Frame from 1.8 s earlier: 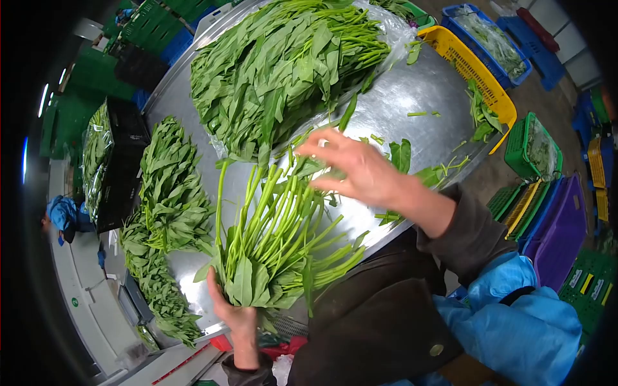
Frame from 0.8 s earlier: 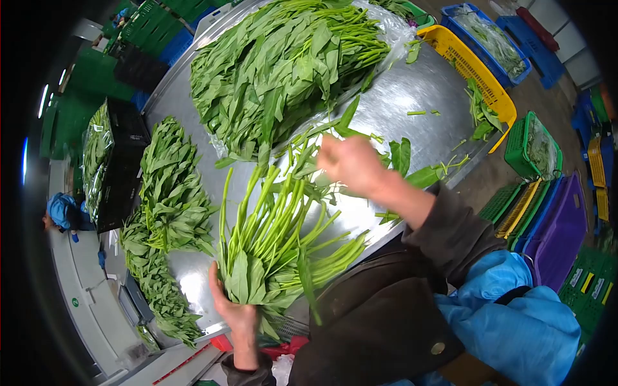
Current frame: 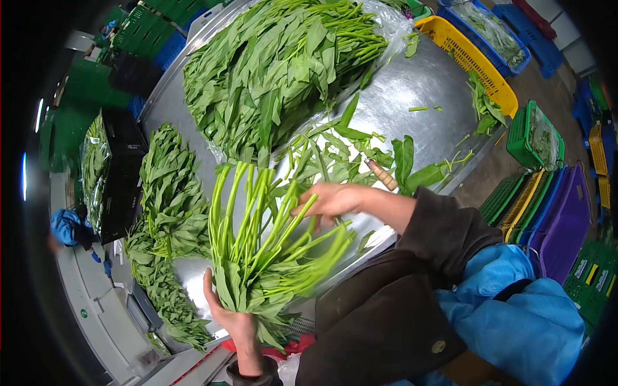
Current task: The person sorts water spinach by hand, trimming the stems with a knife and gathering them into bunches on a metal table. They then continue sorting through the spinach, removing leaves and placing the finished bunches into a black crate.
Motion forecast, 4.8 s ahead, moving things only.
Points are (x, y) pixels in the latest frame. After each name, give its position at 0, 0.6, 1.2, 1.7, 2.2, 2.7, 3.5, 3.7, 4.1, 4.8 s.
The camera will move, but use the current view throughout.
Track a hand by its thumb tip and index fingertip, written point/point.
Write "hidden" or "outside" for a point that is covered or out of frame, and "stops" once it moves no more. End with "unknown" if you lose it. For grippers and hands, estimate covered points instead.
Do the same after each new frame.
bunch of water spinach: (263, 256) (266, 254) (267, 257) (246, 262) (258, 268) (276, 262) (281, 270) (286, 269) (294, 266) (294, 269)
left hand: (247, 286)/(204, 269) (255, 285)/(215, 267) (259, 284)/(218, 264) (259, 301)/(236, 275) (275, 309)/(268, 286) (288, 312)/(269, 287) (291, 314)/(271, 284) (295, 313)/(275, 282) (301, 309)/(280, 274) (301, 312)/(288, 282)
right hand: (295, 211)/(303, 210) (316, 184)/(323, 190) (313, 236)/(303, 231) (325, 181)/(320, 194) (270, 243)/(279, 236) (276, 183)/(292, 170) (265, 205)/(278, 212) (274, 186)/(290, 198) (302, 174)/(314, 180) (327, 228)/(310, 218)

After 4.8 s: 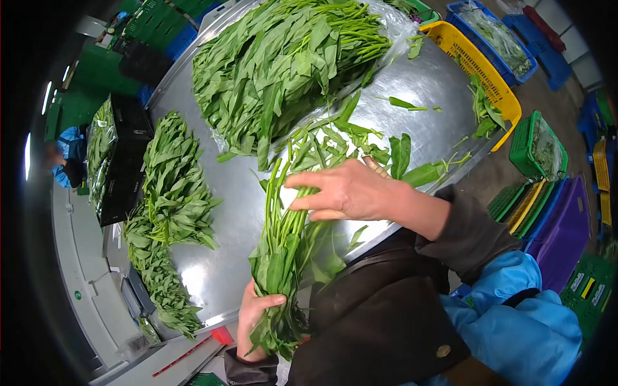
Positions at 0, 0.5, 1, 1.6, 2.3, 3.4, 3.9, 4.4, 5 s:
bunch of water spinach: (284, 256) (284, 252) (279, 251) (208, 258) (214, 263) (225, 264) (229, 260) (225, 258) (223, 264)
pile of loose leaf trimmings: (350, 147) (350, 147) (350, 147) (350, 147) (350, 147) (350, 147) (350, 147) (350, 147) (309, 166)
left hand: (286, 298)/(277, 269) (282, 300)/(278, 269) (278, 302)/(272, 269) (222, 307)/(230, 293) (221, 308)/(232, 296) (216, 310)/(220, 279) (217, 306)/(219, 272) (225, 307)/(230, 282) (223, 309)/(234, 291)
right hand: (316, 212)/(300, 201) (336, 128)/(326, 137) (313, 153)/(327, 155) (276, 178)/(277, 169) (224, 224)/(225, 211) (249, 226)/(268, 221) (241, 238)/(243, 223) (278, 215)/(293, 228) (296, 163)/(297, 150)

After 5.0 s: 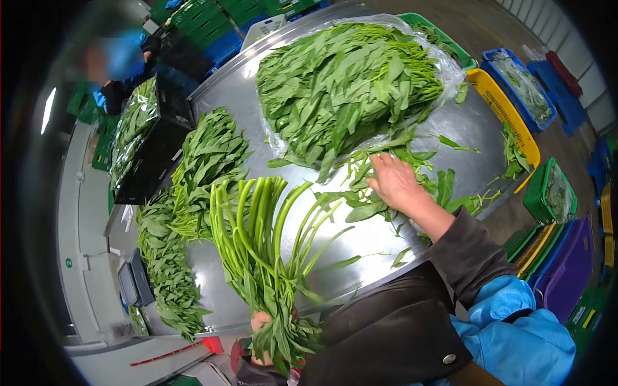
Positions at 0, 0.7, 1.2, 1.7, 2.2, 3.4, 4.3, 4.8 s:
bunch of water spinach: (263, 268) (282, 254) (290, 250) (279, 255) (278, 253) (273, 249) hidden hidden
pile of loose leaf trimmings: (386, 181) (417, 176) stops
left hand: (265, 314)/(280, 296) (260, 295)/(245, 261) (267, 280)/(247, 241) (316, 286)/(322, 281) (315, 272)/(323, 264) unknown
right hand: (368, 178)/(370, 167) (371, 178)/(366, 167) (371, 212)/(367, 206) (291, 213)/(280, 204) (326, 268)/(329, 264) (330, 260)/(332, 259) (365, 196)/(368, 196) (373, 186)/(374, 179)

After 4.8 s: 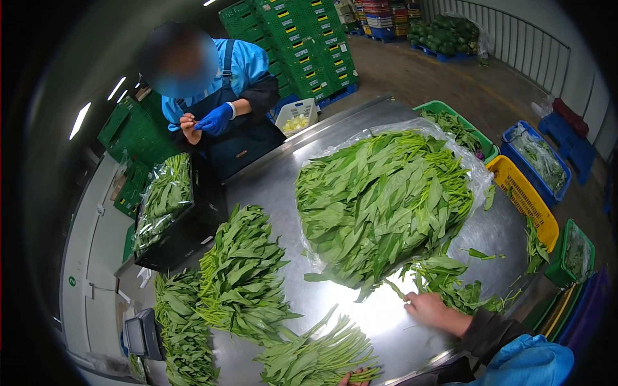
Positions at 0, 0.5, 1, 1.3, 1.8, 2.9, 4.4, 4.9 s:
bunch of water spinach: hidden hidden hidden (313, 360) (309, 366) (315, 348) (321, 359) (320, 355)
right hand: (407, 306)/(408, 299) (405, 309)/(412, 282) (364, 345)/(355, 327) (317, 335)/(311, 316) (341, 368)/(349, 359) (355, 378)/(353, 366) (359, 384)/(355, 376) (372, 372)/(370, 361)

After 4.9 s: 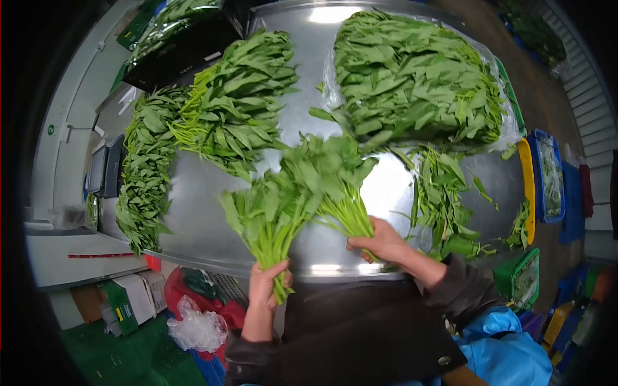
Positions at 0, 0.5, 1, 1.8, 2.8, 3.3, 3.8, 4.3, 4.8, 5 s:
bunch of water spinach: (299, 198) (338, 128) (303, 195) stops
left hand: (284, 263)/(280, 257) (229, 248)/(225, 247) (318, 248)/(324, 243) (334, 253)/(336, 238) (317, 258)/(326, 244) (318, 263)/(325, 248) (319, 269)/(328, 243) (318, 263)/(328, 251) (313, 261)/(325, 246) (320, 258)/(332, 242)
right hand: (351, 242)/(352, 229) (345, 213)/(347, 198) (331, 241)/(331, 238) (342, 244)/(342, 234) (318, 242)/(319, 235) (320, 248)/(316, 239) (324, 256)/(322, 250) (321, 254)/(321, 247) (313, 268)/(316, 261) (362, 250)/(356, 245)

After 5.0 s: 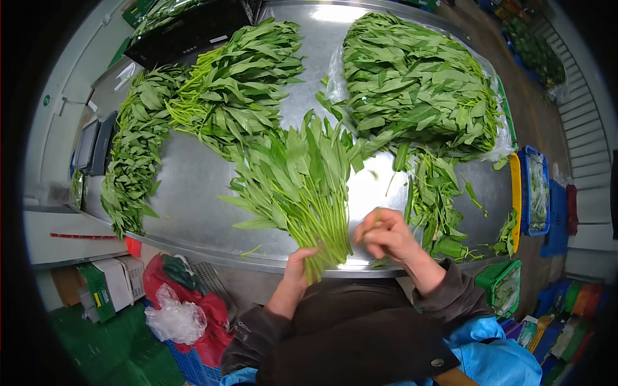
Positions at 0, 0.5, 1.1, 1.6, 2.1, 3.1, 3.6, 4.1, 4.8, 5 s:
bunch of water spinach: (297, 188) (295, 188) (295, 186) (298, 184) (282, 192) (305, 204) (304, 199) (302, 200) (311, 196) (314, 197)
left hand: (314, 250)/(325, 235) (328, 250)/(328, 231) (331, 248)/(330, 229) (330, 253)/(336, 231) (306, 261)/(303, 241) (246, 249)/(250, 224) (249, 252)/(252, 225) (248, 251)/(249, 220) (255, 254)/(247, 221) (258, 256)/(248, 222)
right hand: (363, 241)/(357, 236) (319, 234)/(318, 224) (308, 208)/(316, 209) (343, 227)/(345, 223) (370, 208)/(370, 197) (399, 211)/(398, 204) (290, 244)/(292, 240) (282, 256)/(280, 240) (270, 262)/(269, 257) (268, 264)/(272, 258)

